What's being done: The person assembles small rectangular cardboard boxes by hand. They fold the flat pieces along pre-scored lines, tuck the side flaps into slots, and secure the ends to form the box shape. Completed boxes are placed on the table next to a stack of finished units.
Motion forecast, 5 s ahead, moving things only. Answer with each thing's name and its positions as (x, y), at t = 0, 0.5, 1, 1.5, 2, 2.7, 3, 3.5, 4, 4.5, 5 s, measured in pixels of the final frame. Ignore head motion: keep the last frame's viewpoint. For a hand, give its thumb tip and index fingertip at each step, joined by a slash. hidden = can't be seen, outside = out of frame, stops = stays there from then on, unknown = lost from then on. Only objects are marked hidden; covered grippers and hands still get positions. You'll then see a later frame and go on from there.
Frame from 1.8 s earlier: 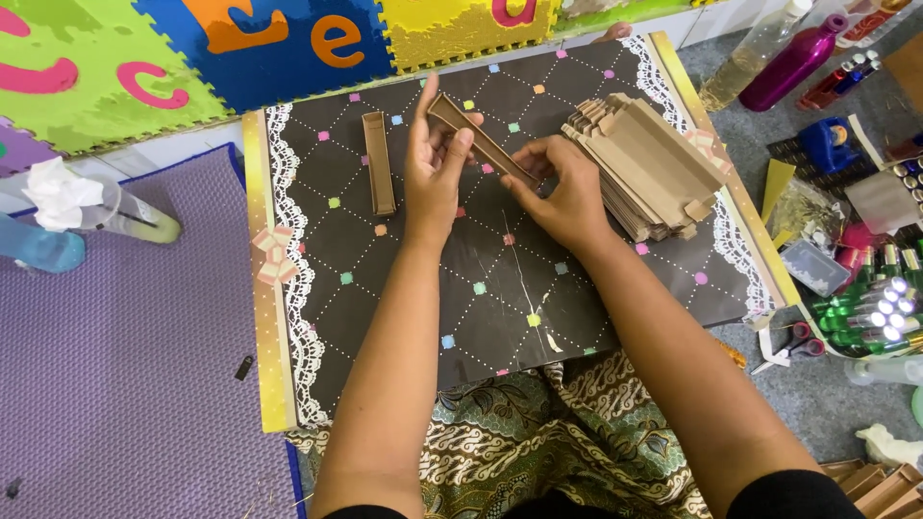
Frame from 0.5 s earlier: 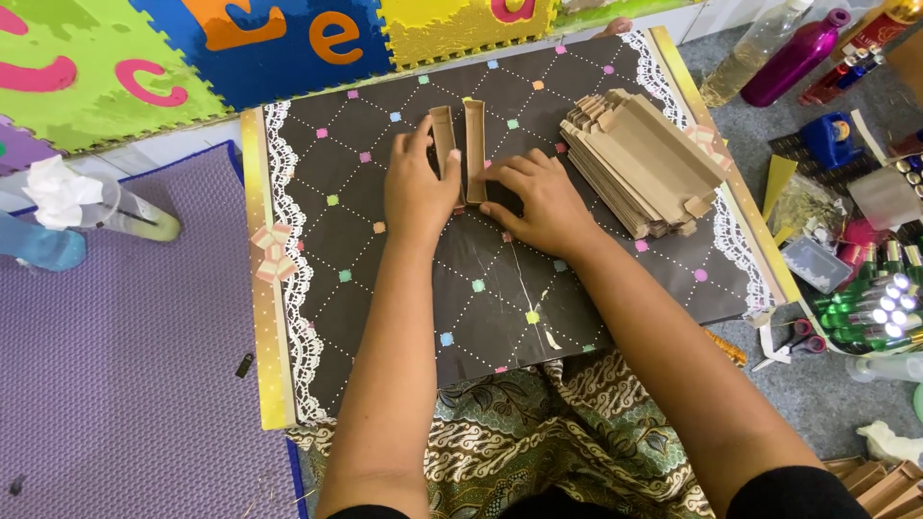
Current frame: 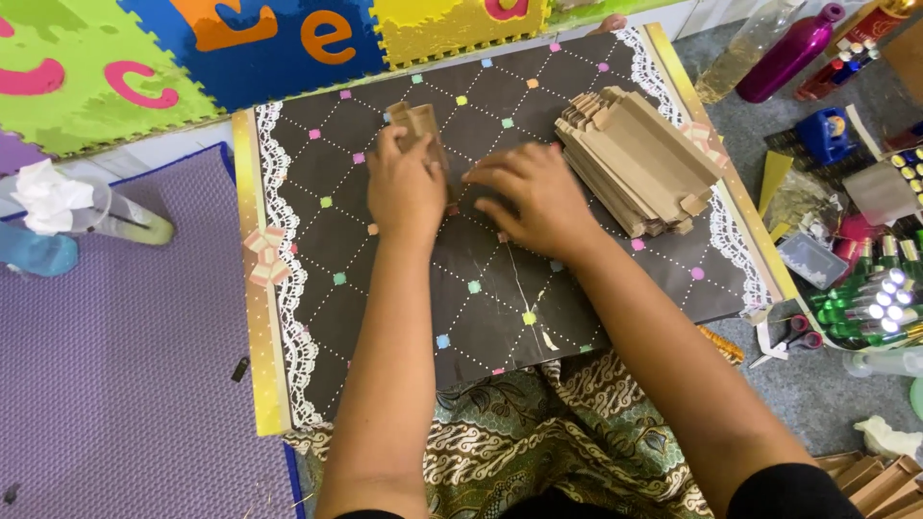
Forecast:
narrow brown cardboard box: (408, 144) (378, 139) (385, 154) stops
narrow brown cardboard box: (431, 150) (402, 145) (410, 158) stops
brown cardboard box piece: (652, 150) (650, 153) (565, 231) (532, 255) (519, 256) (527, 255) (528, 252) (528, 258) (528, 266) stops
left hand: (432, 170)/(426, 144) (429, 149)/(443, 118) (571, 239)/(582, 176) (525, 305)/(517, 242) (514, 296)/(477, 246) (499, 289)/(484, 264) (493, 285)/(490, 288) (530, 320)/(498, 279) (494, 285)/(504, 257) (500, 289)/(500, 278) (498, 285)/(504, 272)
right hand: (476, 200)/(471, 180) (678, 163)/(690, 167) (576, 222)/(568, 210) (546, 285)/(544, 246) (553, 287)/(556, 237) (570, 287)/(591, 238) (568, 272)/(566, 270) (571, 300)/(554, 249) (561, 268)/(547, 245) (550, 266)/(559, 257) (562, 270)/(553, 273)

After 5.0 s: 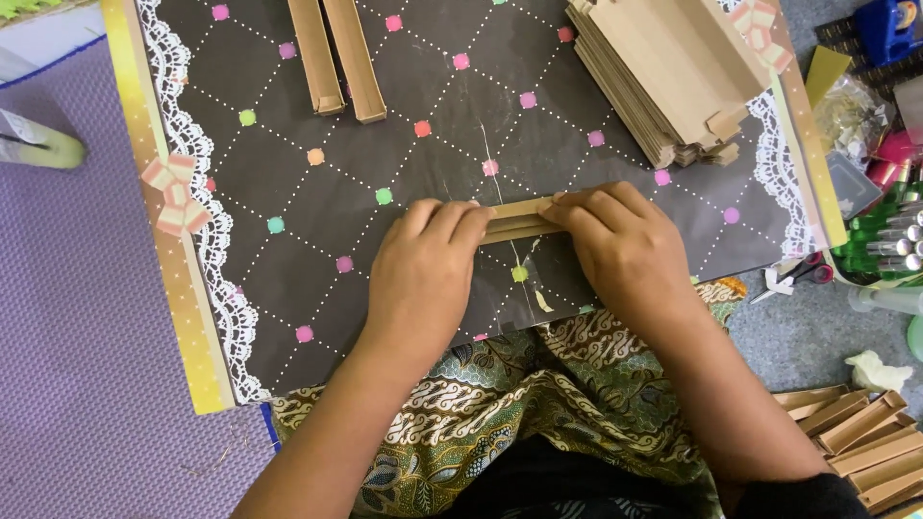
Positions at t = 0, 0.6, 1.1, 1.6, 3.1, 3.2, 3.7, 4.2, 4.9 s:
brown cardboard box piece: (519, 219) (517, 220) (519, 217) (518, 212) (538, 174) (536, 193) (536, 232) (523, 254) (513, 260)
left hand: (479, 232)/(486, 216) (469, 241)/(483, 222) (478, 240)/(480, 240) (489, 209)/(486, 211) (563, 240)/(538, 203) (552, 223)/(514, 199) (531, 236)/(500, 139) (517, 221)/(519, 167) (525, 217)/(512, 178)
right hand: (562, 213)/(550, 218) (562, 223)/(544, 216) (550, 228)/(550, 221) (549, 203)/(544, 205) (550, 194)/(548, 139) (548, 198)/(543, 154) (542, 197)/(566, 133) (548, 183)/(532, 166) (553, 177)/(537, 166)

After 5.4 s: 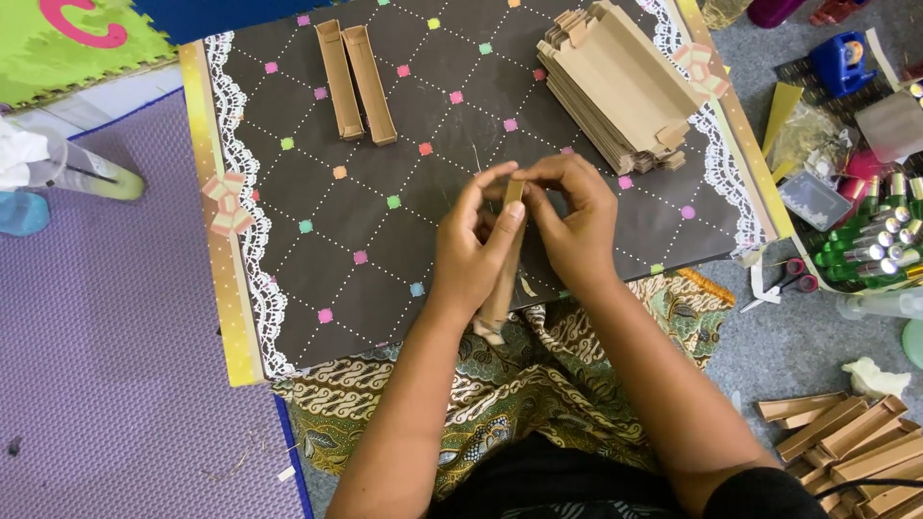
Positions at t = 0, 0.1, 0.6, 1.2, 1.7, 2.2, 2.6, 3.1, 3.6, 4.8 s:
brown cardboard box piece: (503, 255) (510, 259) (470, 178) (545, 203) (525, 227) (513, 244) (511, 249) (516, 249) (495, 255) (441, 201)
left hand: (514, 206)/(510, 167) (520, 208)/(517, 175) (405, 190)/(394, 175) (549, 246)/(529, 153) (532, 221)/(510, 153) (508, 215)/(497, 170) (506, 215)/(498, 174) (503, 203)/(498, 180) (509, 207)/(504, 183) (377, 207)/(352, 174)
right hand: (525, 181)/(524, 174) (519, 183)/(518, 181) (560, 182)/(550, 134) (567, 168)/(568, 119) (542, 186)/(554, 153) (522, 201)/(521, 171) (520, 202)/(515, 155) (533, 194)/(525, 171) (521, 194)/(516, 176) (491, 227)/(503, 185)

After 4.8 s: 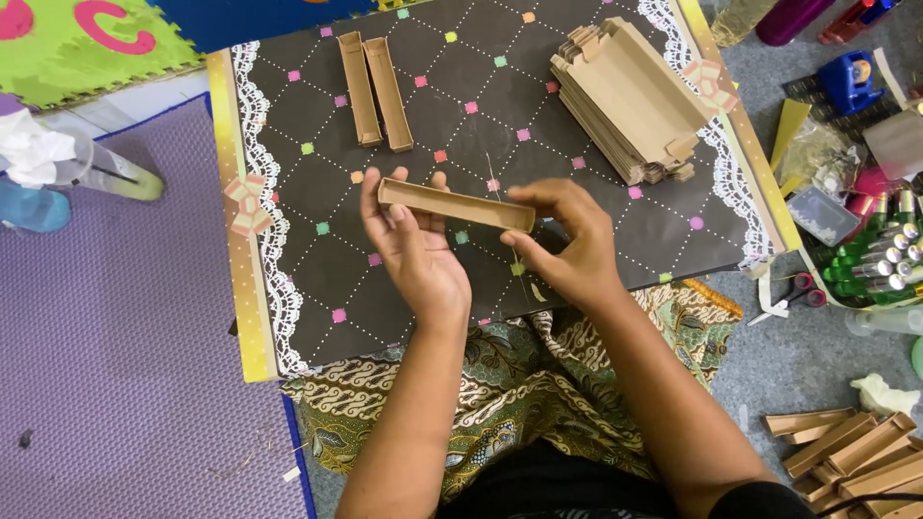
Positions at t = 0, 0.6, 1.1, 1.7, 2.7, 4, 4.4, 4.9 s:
narrow brown cardboard box: (359, 89) (359, 89) (359, 89) (359, 89) (401, 140) (392, 146) (381, 145) (373, 146)
narrow brown cardboard box: (388, 94) (388, 94) (388, 94) (388, 94) (426, 139) (416, 146) (406, 147) (398, 147)
brown cardboard box piece: (456, 206) (461, 212) (505, 168) (450, 115) (445, 143) (441, 144) (433, 143) (428, 149)
flat brown cardboard blank: (639, 95) (639, 95) (639, 95) (639, 95) (662, 91) (535, 215) (526, 221) (528, 223)
left hand: (394, 211)/(371, 178) (397, 211)/(386, 187) (508, 206)/(509, 188) (464, 175)/(465, 164) (479, 226)/(470, 167) (553, 249)/(538, 200) (523, 255)/(477, 207) (483, 255)/(444, 197)
right hand: (503, 233)/(516, 192) (505, 225)/(512, 211) (534, 201)/(557, 167) (636, 158)/(665, 115) (717, 108)/(712, 123) (523, 241)/(523, 191) (552, 245)/(566, 187) (538, 266)/(554, 194)

